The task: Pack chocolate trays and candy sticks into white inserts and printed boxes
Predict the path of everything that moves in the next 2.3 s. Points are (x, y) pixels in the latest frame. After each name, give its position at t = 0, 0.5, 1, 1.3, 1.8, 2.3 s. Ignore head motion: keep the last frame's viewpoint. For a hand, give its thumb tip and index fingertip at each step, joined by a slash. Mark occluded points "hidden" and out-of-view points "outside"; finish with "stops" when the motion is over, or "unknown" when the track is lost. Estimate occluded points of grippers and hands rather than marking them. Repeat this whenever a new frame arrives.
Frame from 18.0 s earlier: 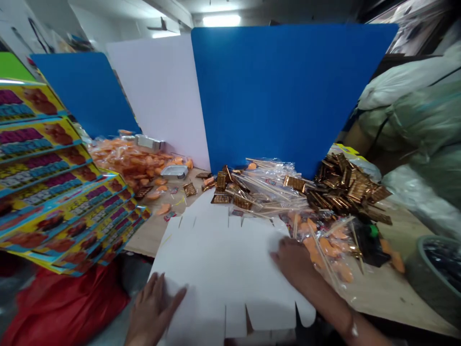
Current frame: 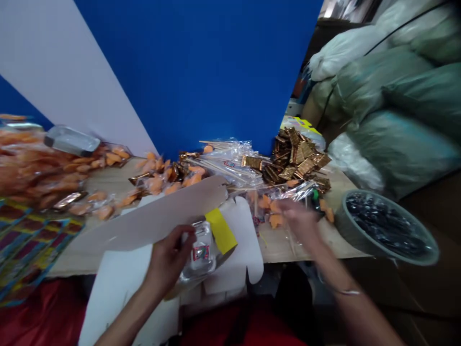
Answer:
printed cardboard box with white inside: (180, 233) (181, 227) (187, 224) (183, 228) (193, 229) (198, 233)
foil tray: (198, 252) (194, 251) (198, 251) (190, 255) (199, 253) (208, 261)
black plastic insert: hidden hidden hidden (193, 252) (194, 247) (199, 267)
gold-wrapped chocolate bar: hidden hidden hidden (300, 167) (201, 269) (210, 260)
wooden sticks in clear wrapper: (286, 219) (286, 219) (286, 219) (286, 219) (286, 219) (291, 210)
left hand: (197, 236)/(198, 234) (199, 254)/(199, 247) (189, 250)/(194, 237) (195, 255)/(194, 236) (184, 257)/(191, 236) (164, 259)/(158, 249)

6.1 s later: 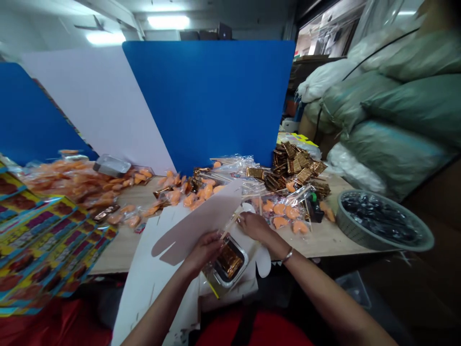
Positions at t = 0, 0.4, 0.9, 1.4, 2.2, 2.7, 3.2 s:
wooden sticks in clear wrapper: (228, 230) (236, 220) (242, 225) (233, 254) (224, 303) (215, 268) (211, 251)
left hand: (231, 241)/(231, 240) (233, 240)/(234, 242) (237, 234)/(244, 243) (246, 235)/(251, 237) (246, 277)/(250, 290) (235, 232)/(232, 239) (230, 224)/(237, 223)
right hand: (240, 217)/(243, 220) (247, 208)/(249, 214) (251, 221)/(253, 229) (246, 218)/(252, 223) (249, 281)/(244, 285) (275, 230)/(273, 233) (278, 226)/(274, 228)

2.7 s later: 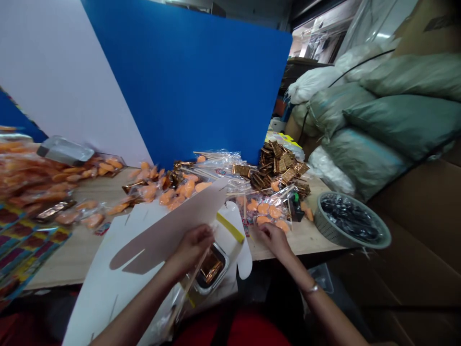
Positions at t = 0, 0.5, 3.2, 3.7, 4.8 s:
printed cardboard box with white inside: (191, 237) (191, 237) (191, 237) (191, 237) (202, 231)
foil tray: (209, 268) (209, 268) (209, 268) (207, 267) (205, 260)
wooden sticks in clear wrapper: (191, 279) (188, 256) (185, 243) hidden hidden
clear bag of orange pieces: (264, 221) (262, 225) (216, 236) hidden hidden
clear bag of orange pieces: (282, 226) (282, 226) (200, 273) (221, 233) (228, 243)
left hand: (216, 237)/(213, 245) (211, 227)/(219, 225) (190, 286)/(194, 260) (190, 247)/(198, 234) (204, 253)/(215, 235)
right hand: (258, 233)/(256, 236) (261, 228)/(256, 230) (205, 274)/(200, 244) (221, 230)/(222, 221) (237, 212)/(233, 215)

